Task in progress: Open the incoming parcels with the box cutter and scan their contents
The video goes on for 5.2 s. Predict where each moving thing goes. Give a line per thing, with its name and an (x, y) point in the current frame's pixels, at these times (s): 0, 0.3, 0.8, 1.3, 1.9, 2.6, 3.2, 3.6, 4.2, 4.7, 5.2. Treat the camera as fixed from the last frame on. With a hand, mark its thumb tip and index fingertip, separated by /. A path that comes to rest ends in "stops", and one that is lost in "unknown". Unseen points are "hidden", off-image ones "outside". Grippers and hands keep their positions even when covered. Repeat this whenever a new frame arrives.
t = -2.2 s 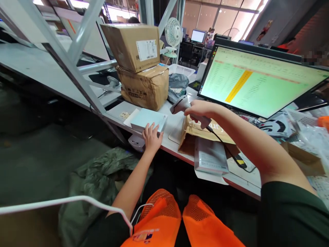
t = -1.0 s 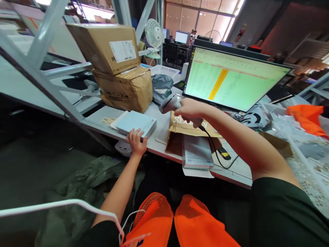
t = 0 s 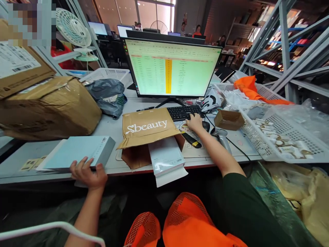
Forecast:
light blue product box: (80, 153) (81, 152) (81, 152) (83, 151) (84, 150) (83, 150) (83, 151) (143, 126) stops
left hand: (101, 164)/(95, 161) (100, 165)/(94, 161) (100, 164)/(91, 162) (99, 166)/(94, 161) (98, 166)/(93, 159) (99, 167)/(94, 161) (101, 166)/(92, 164) (127, 105)/(130, 96) (186, 115)/(184, 111) (187, 114)/(185, 110) (167, 111)/(166, 105)

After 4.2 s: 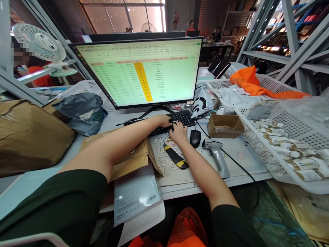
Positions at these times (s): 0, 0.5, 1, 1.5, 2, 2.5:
brown Sbeauty cardboard box: (126, 158) (126, 158) (126, 158) (126, 158) (113, 157) (119, 156)
left hand: (172, 125)/(171, 119) (172, 124)/(172, 117) (126, 135)/(132, 123) (61, 191)/(73, 174) (30, 202)/(73, 172) (74, 190)/(83, 172)
right hand: (171, 129)/(172, 125) (171, 128)/(173, 126) (172, 129)/(173, 126) (172, 130)/(174, 127) (172, 129)/(173, 124) (141, 212)/(142, 189)

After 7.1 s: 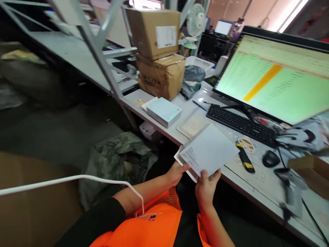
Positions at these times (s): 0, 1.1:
right hand: (204, 169)/(216, 163) outside

